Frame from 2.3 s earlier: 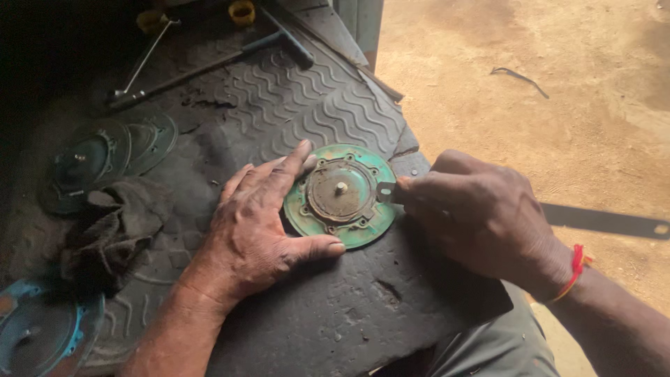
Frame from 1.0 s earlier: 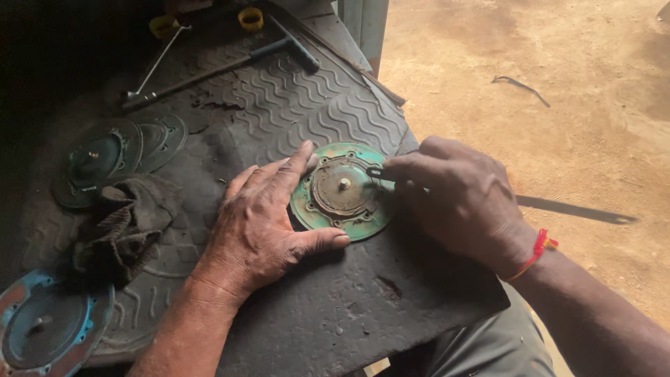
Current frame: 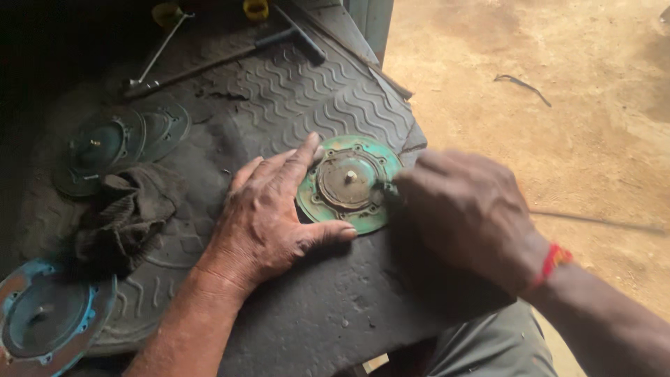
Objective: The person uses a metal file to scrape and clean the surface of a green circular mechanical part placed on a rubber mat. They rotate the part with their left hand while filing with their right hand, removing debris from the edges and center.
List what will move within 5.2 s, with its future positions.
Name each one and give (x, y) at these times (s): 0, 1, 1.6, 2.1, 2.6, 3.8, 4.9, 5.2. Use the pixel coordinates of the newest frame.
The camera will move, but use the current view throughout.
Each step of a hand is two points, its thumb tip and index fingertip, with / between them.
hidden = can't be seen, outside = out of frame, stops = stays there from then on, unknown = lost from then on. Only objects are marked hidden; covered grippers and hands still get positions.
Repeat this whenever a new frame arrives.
long flat metal file blade: (539, 213) (563, 214) (545, 209) (556, 215) (574, 239) (611, 260) (531, 196) (533, 191)
left hand: (352, 238)/(304, 132) (354, 238)/(308, 133) (352, 237)/(309, 132) (356, 240)/(311, 136) (354, 239)/(307, 137) (392, 230)/(311, 125) (383, 238)/(327, 114) (380, 238)/(325, 117)
right hand: (412, 200)/(405, 190) (424, 187)/(407, 175) (413, 181)/(412, 177) (411, 170)/(397, 166) (406, 186)/(388, 180) (439, 215)/(426, 173) (409, 179)/(377, 165) (398, 184)/(376, 173)

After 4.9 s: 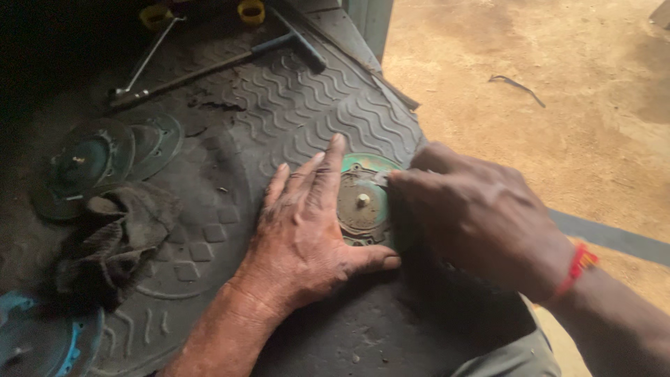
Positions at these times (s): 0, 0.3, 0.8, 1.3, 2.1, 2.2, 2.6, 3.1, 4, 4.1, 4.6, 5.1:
long flat metal file blade: (565, 224) (567, 218) (581, 221) (564, 207) (563, 195) (571, 203) (574, 202) (559, 188) (553, 187) (549, 190) (517, 173) (534, 182)
right hand: (425, 201)/(388, 184) (413, 205)/(387, 192) (418, 207)/(392, 193) (408, 202)/(386, 190) (420, 198)/(394, 191) (421, 196)/(395, 186) (420, 194)/(387, 180) (412, 194)/(387, 183) (404, 202)/(377, 185) (395, 196)/(367, 183) (378, 194)/(366, 192) (381, 192)/(359, 186)

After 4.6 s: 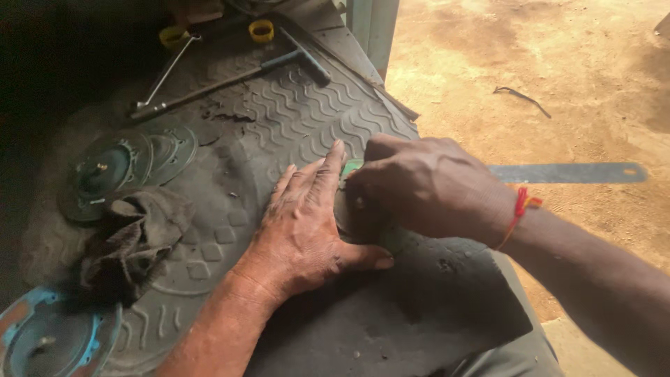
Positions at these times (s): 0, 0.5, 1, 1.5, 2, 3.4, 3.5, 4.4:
green circular metal plate: (354, 207) (355, 207) (354, 211) (345, 206) (360, 210) (378, 219) (375, 213) (368, 211)
long flat metal file blade: (502, 174) (518, 182) (512, 177) (504, 198) hidden (610, 248) (626, 242) (559, 205)
left hand: (389, 264)/(330, 137) (387, 263)/(328, 138) (381, 264)/(325, 141) (377, 255)/(323, 133) (367, 226)/(323, 128) (348, 264)/(329, 134) (359, 273)/(318, 144) (375, 272)/(331, 138)
right hand: (374, 195)/(363, 194) (377, 193)/(357, 189) (370, 202)/(355, 197) (373, 199)/(363, 186) (413, 178)/(400, 170) (440, 218)/(420, 194) (455, 211)/(440, 190) (424, 196)/(399, 186)

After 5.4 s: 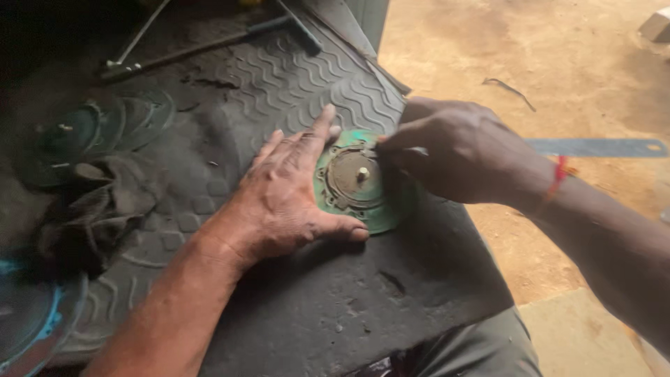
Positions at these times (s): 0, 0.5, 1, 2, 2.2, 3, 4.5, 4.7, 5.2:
long flat metal file blade: (539, 148) (546, 139) (519, 141) (530, 143) (560, 155) (524, 123) (528, 200) (531, 201) (530, 195)
left hand: (355, 240)/(315, 112) (356, 237)/(308, 95) (361, 240)/(317, 102) (359, 242)/(320, 104) (358, 244)/(313, 106) (359, 244)/(317, 107) (340, 158)/(346, 127) (349, 155)/(349, 136) (331, 136)/(318, 134)
right hand: (400, 160)/(387, 155) (395, 153)/(375, 148) (388, 158)/(376, 154) (394, 153)/(384, 154) (392, 163)/(380, 152) (387, 161)/(363, 151) (410, 156)/(405, 131) (412, 152)/(410, 128) (409, 161)/(401, 136)

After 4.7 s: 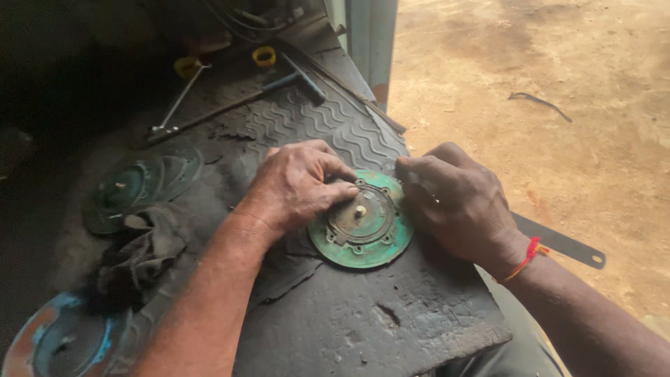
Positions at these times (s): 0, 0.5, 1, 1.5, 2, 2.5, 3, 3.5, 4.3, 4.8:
long flat metal file blade: (526, 227) (523, 221) (523, 221) (522, 222) (522, 221) (523, 223) (512, 223) (508, 227) (508, 227) (506, 232)
left hand: (350, 192)/(351, 175) (333, 176)/(322, 175) (320, 158)/(323, 169) (312, 172)/(311, 183) (322, 218)/(326, 193) (325, 208)/(330, 195) (310, 197)/(315, 192) (304, 194)/(308, 191) (302, 198)/(304, 206) (297, 136)/(310, 115)
right hand: (407, 186)/(402, 164) (406, 194)/(395, 172) (403, 196)/(394, 178) (401, 196)/(393, 178) (398, 194)/(390, 178) (400, 196)/(390, 179) (383, 211)/(368, 194) (389, 211)/(366, 190) (386, 205)/(370, 192) (377, 216)/(368, 194)

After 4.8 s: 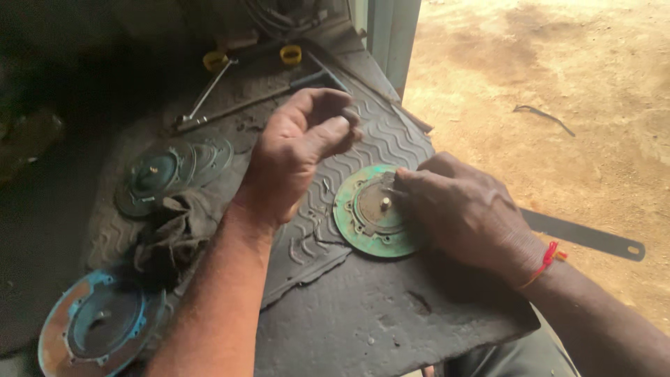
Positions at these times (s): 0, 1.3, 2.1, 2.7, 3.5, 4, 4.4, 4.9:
long flat metal file blade: (534, 221) (562, 237) (517, 227) (538, 247) (544, 251) (519, 233) (509, 238) (561, 264)
left hand: (341, 120)/(350, 103) (340, 228)/(348, 161) (345, 225)/(353, 165) (342, 228)/(350, 167) (337, 218)/(351, 165) (339, 207)/(355, 158) (335, 199)/(354, 162) (335, 196)/(351, 163)
right hand: (407, 202)/(399, 181) (421, 242)/(395, 227) (402, 234)/(374, 216) (388, 228)/(364, 216) (409, 242)/(378, 232) (392, 239)/(372, 233) (380, 233)/(351, 228) (415, 268)/(389, 243)

